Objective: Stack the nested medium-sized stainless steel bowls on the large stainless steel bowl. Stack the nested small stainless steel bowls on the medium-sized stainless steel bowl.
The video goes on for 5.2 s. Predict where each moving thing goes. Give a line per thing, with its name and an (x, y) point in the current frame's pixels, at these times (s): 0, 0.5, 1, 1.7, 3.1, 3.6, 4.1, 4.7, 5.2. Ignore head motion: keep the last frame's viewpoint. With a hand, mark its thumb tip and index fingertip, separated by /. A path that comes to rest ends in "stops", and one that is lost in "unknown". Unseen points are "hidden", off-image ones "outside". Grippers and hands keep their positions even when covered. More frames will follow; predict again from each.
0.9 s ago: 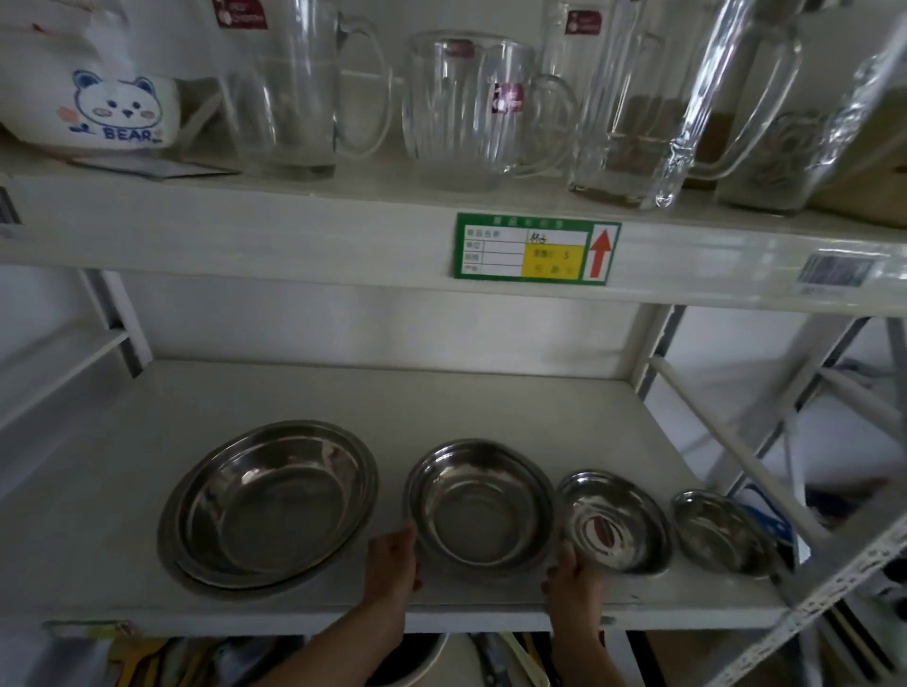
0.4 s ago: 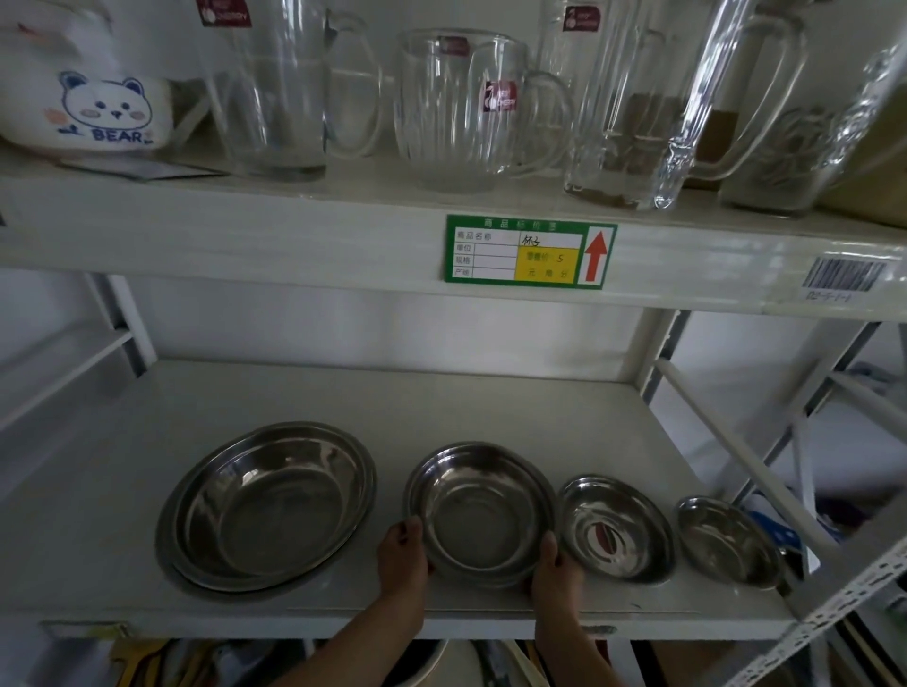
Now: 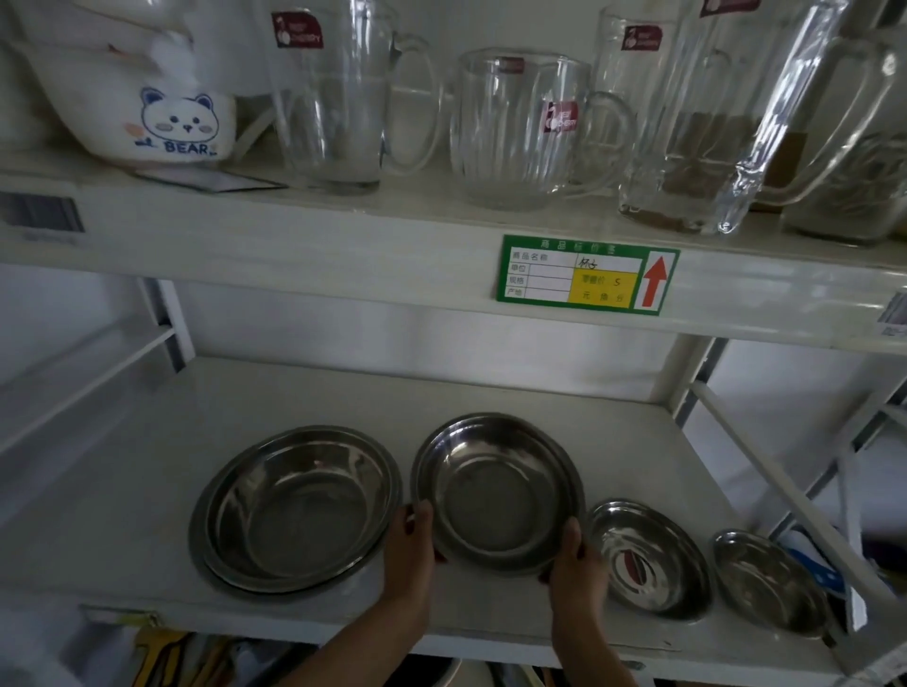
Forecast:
large stainless steel bowl: (299, 509) (299, 509) (299, 509) (299, 509) (299, 510) (380, 507) (445, 511) (450, 518) (450, 518)
medium stainless steel bowl: (496, 492) (352, 451) (289, 489) (296, 500) (304, 506) (383, 503) (447, 506) (451, 513) (451, 513)
left hand: (425, 505)/(433, 506) (279, 471)/(290, 471) (215, 513)/(218, 537) (228, 518)/(204, 534) (222, 506)/(224, 525) (305, 492)/(306, 512) (373, 488)/(370, 518) (376, 475)/(357, 469) (550, 484)/(553, 482)
right hand: (569, 518)/(543, 537) (430, 461)/(411, 495) (366, 483)/(361, 507) (371, 492)/(386, 491) (395, 477)/(392, 506) (471, 490)/(458, 517) (533, 503)/(519, 524) (541, 490)/(555, 491) (658, 498)/(652, 504)

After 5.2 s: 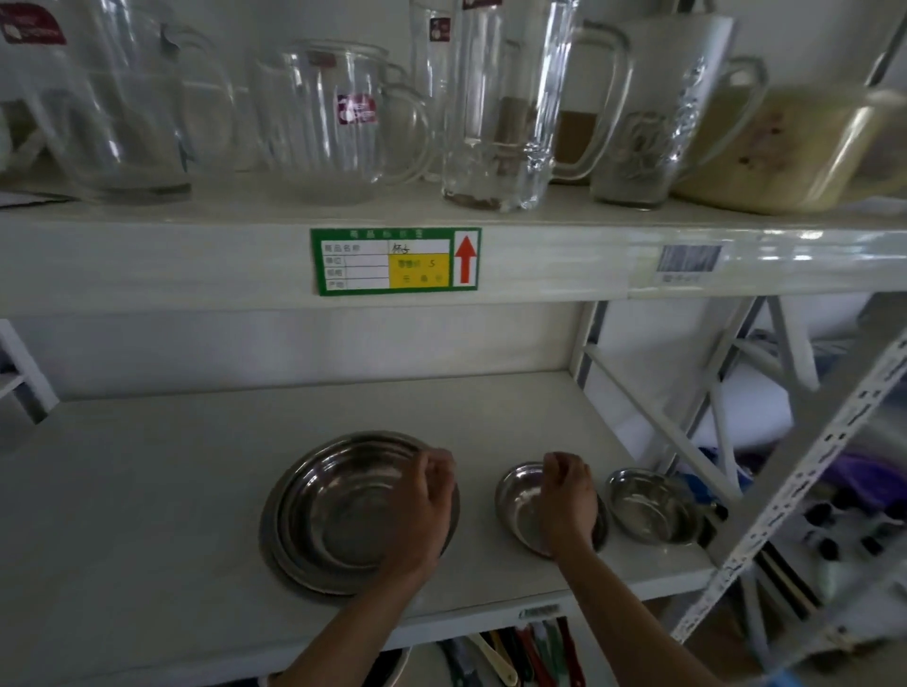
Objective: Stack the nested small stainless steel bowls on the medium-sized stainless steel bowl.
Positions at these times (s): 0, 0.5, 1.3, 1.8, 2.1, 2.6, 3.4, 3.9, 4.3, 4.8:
small steel bowl with red sticker: (536, 507) (536, 507) (553, 509) (530, 462) (472, 439) (374, 460) (369, 511) stops
smallest stainless steel bowl: (653, 506) (653, 506) (654, 507) (640, 483) (596, 450) (495, 419) (385, 467) (369, 494) (367, 503) (370, 505)
left hand: (451, 463)/(453, 461) (511, 521)/(488, 522) (520, 532)/(525, 541) (494, 482)/(499, 497) (434, 458)/(445, 472) (337, 475)/(352, 490) (328, 512)/(328, 526) (306, 525)/(312, 532) (279, 500)/(281, 514) (328, 491)/(264, 497)
right hand: (553, 456)/(550, 462) (706, 529)/(710, 550) (674, 530)/(674, 547) (664, 509)/(660, 520) (616, 477)/(604, 487) (522, 442)/(511, 451) (415, 462)/(414, 473) (399, 482)/(409, 503) (403, 483)/(412, 488) (410, 473)/(451, 468)

